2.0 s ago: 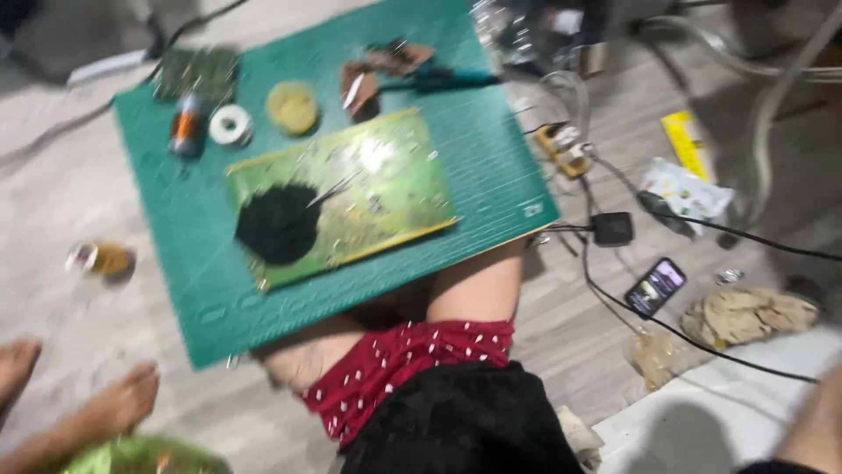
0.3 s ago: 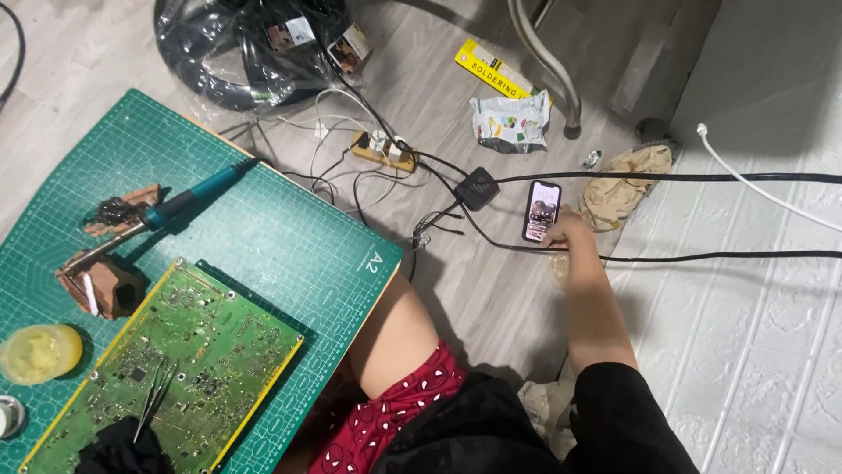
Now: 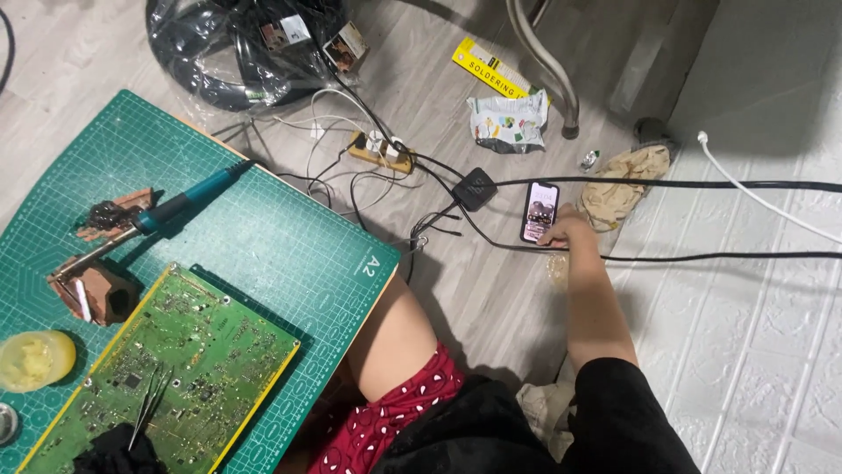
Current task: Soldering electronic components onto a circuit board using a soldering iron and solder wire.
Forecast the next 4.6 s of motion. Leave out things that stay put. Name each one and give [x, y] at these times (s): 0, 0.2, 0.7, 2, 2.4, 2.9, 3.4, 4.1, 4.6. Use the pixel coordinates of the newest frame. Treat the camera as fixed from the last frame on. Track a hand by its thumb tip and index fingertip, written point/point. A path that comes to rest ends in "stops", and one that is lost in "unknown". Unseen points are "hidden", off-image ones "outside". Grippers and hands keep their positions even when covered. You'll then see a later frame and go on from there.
teal-handled soldering iron: [151, 220] [151, 220] [151, 220] [151, 220] [189, 256] [186, 223] [181, 251] [186, 240] [200, 223]
metal tweezers: [149, 404] [149, 404] [149, 404] [149, 404] [138, 417] [165, 384] [172, 413] [154, 421] [154, 421]
right hand: [539, 247]/[558, 223] [537, 229]/[555, 230] [550, 266]/[563, 266] [132, 317]/[141, 306] [166, 258]/[181, 281] [172, 247]/[176, 248] [149, 283]/[151, 293] [166, 268]/[164, 283] [187, 245]/[191, 259]

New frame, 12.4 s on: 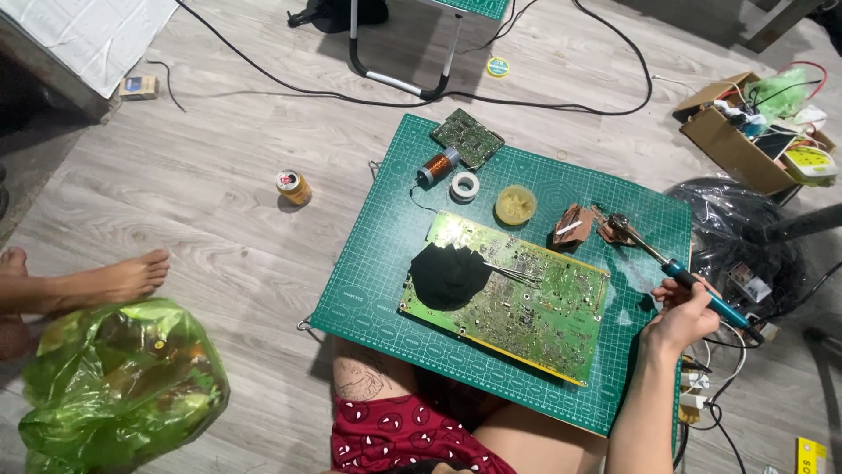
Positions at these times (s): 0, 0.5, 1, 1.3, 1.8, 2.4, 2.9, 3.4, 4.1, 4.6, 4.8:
teal-handled soldering iron: [676, 270] [686, 272] [684, 280] [679, 281] [685, 276] [681, 284] [664, 291] [649, 294] [656, 293] stops
metal tweezers: [512, 274] [512, 274] [512, 274] [512, 274] [512, 274] [512, 274] [520, 275] [524, 262] [540, 234] [539, 239] [537, 242]
right hand: [700, 285]/[691, 275] [710, 289]/[700, 277] [711, 297]/[698, 286] [706, 294]/[694, 286] [712, 295]/[702, 282] [709, 294]/[696, 295] [698, 282]/[675, 287] [676, 279]/[662, 288] [683, 280]/[669, 288] [689, 282]/[672, 290] [692, 282]/[674, 290]

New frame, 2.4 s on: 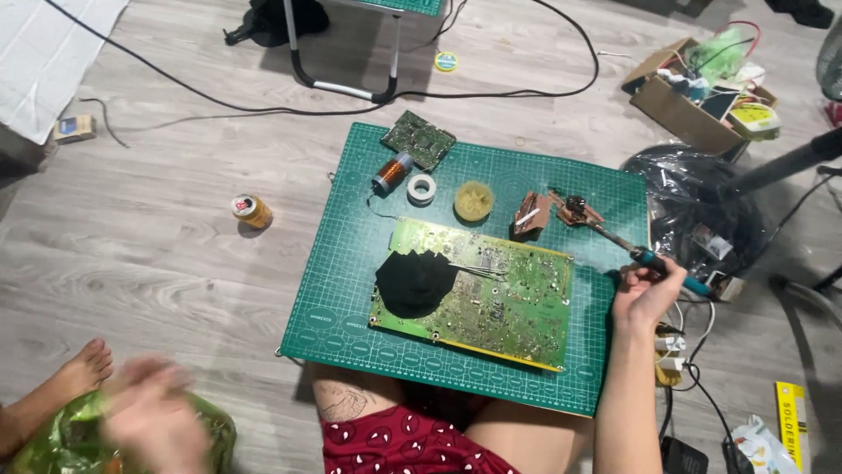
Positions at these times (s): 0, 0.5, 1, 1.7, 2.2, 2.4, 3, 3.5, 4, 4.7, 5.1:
teal-handled soldering iron: [643, 255] [628, 264] [614, 269] [621, 267] [624, 269] [625, 271] [627, 270] [619, 268] [608, 269] [602, 262] [601, 265]
metal tweezers: [476, 270] [486, 269] [489, 255] [500, 225] [500, 230] stops
left hand: [141, 397]/[135, 380] [468, 273]/[466, 266] [486, 253]/[480, 247] [497, 221]/[500, 218] [492, 221]/[496, 220] stops
right hand: [671, 262]/[659, 263] [659, 251]/[638, 258] [638, 251]/[625, 261] [644, 251]/[632, 261] [650, 252]/[635, 263] [653, 252]/[638, 262] [654, 252]/[639, 261] [643, 249]/[630, 259] [632, 250]/[619, 258] [624, 249]/[611, 258] [623, 249]/[611, 257]

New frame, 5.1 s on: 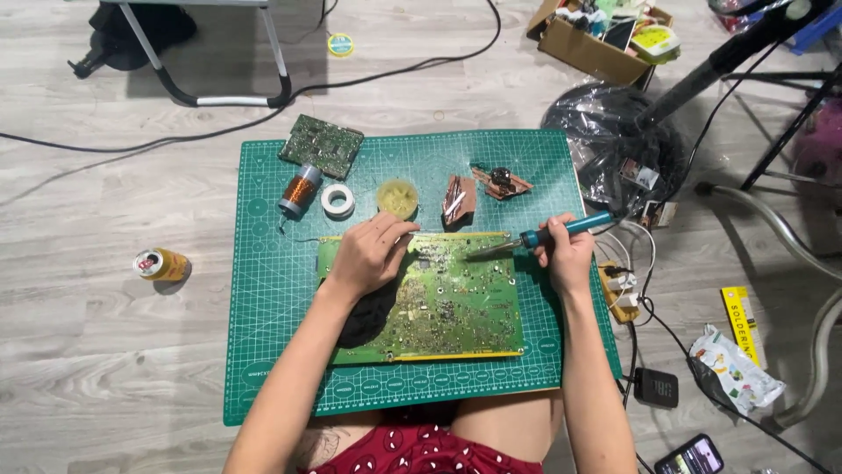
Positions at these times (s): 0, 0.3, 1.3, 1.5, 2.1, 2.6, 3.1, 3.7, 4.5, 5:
right hand: [554, 218]/[544, 228] [553, 216]/[544, 227] [550, 219]/[541, 229] [549, 219]/[540, 229] [548, 218]/[540, 229] [571, 213]/[555, 224] [575, 214]/[559, 224] [572, 214]/[558, 223] [563, 214]/[551, 224] [555, 217]/[546, 229]

